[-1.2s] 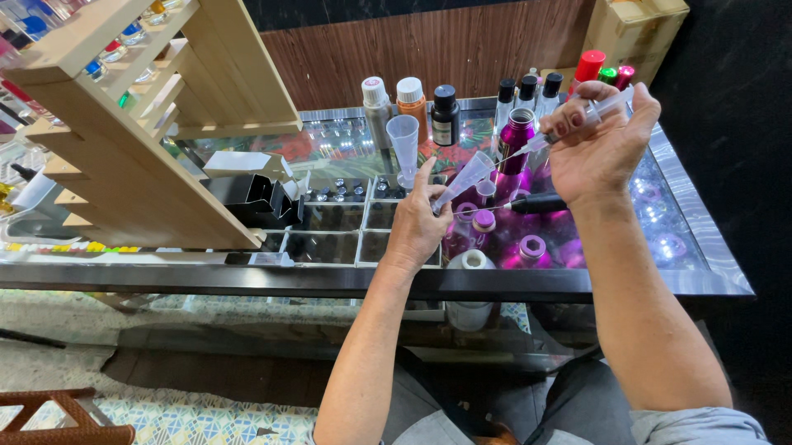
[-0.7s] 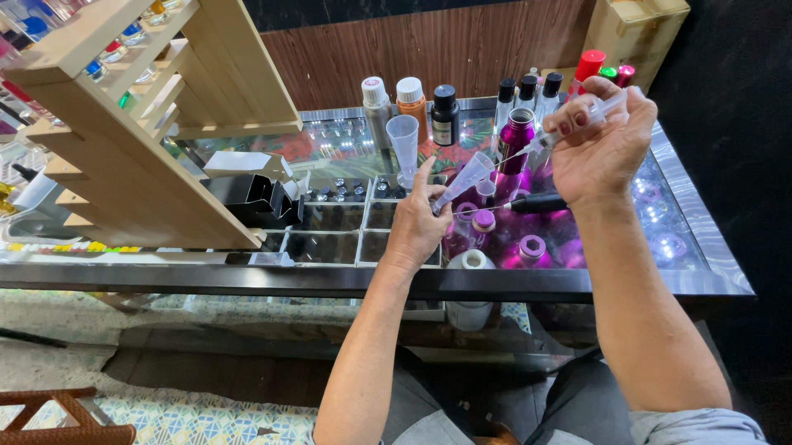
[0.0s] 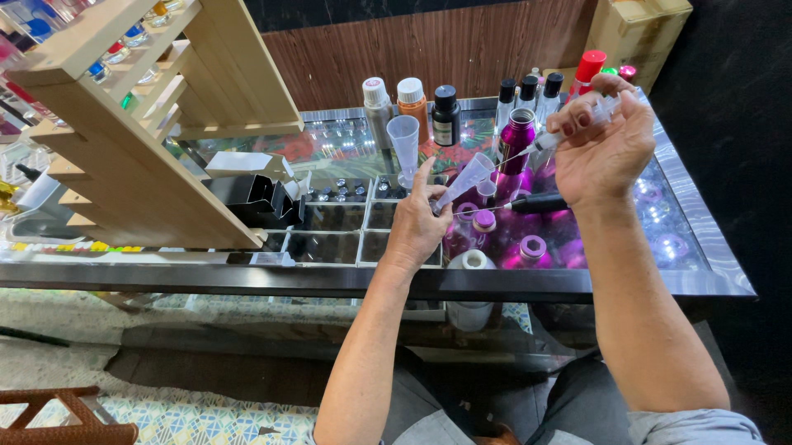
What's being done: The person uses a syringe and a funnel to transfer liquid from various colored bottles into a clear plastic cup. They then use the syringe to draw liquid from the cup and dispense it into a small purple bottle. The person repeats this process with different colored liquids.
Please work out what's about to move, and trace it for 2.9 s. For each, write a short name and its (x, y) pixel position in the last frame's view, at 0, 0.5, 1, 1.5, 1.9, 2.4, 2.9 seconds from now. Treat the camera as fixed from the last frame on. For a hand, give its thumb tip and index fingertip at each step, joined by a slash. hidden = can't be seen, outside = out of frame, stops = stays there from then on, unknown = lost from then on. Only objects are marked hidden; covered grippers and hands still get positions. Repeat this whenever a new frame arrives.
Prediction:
clear plastic syringe with long needle: (578, 124) (582, 122) (598, 118) (614, 117) (660, 108) (645, 103) (636, 106)
small clear conical measuring cup: (465, 180) (463, 179) (454, 171) (457, 167) (446, 167) stops
left hand: (451, 208)/(432, 156) (451, 206)/(440, 161) (457, 196)/(449, 181) (458, 193)/(453, 174) (455, 193)/(445, 171) (401, 208)/(405, 188) (390, 212)/(394, 193)
right hand: (618, 100)/(598, 82) (627, 101)/(608, 78) (663, 97)/(633, 92) (689, 100)/(659, 94) (748, 103)/(711, 89) (722, 93)/(683, 80) (711, 96)/(691, 75)

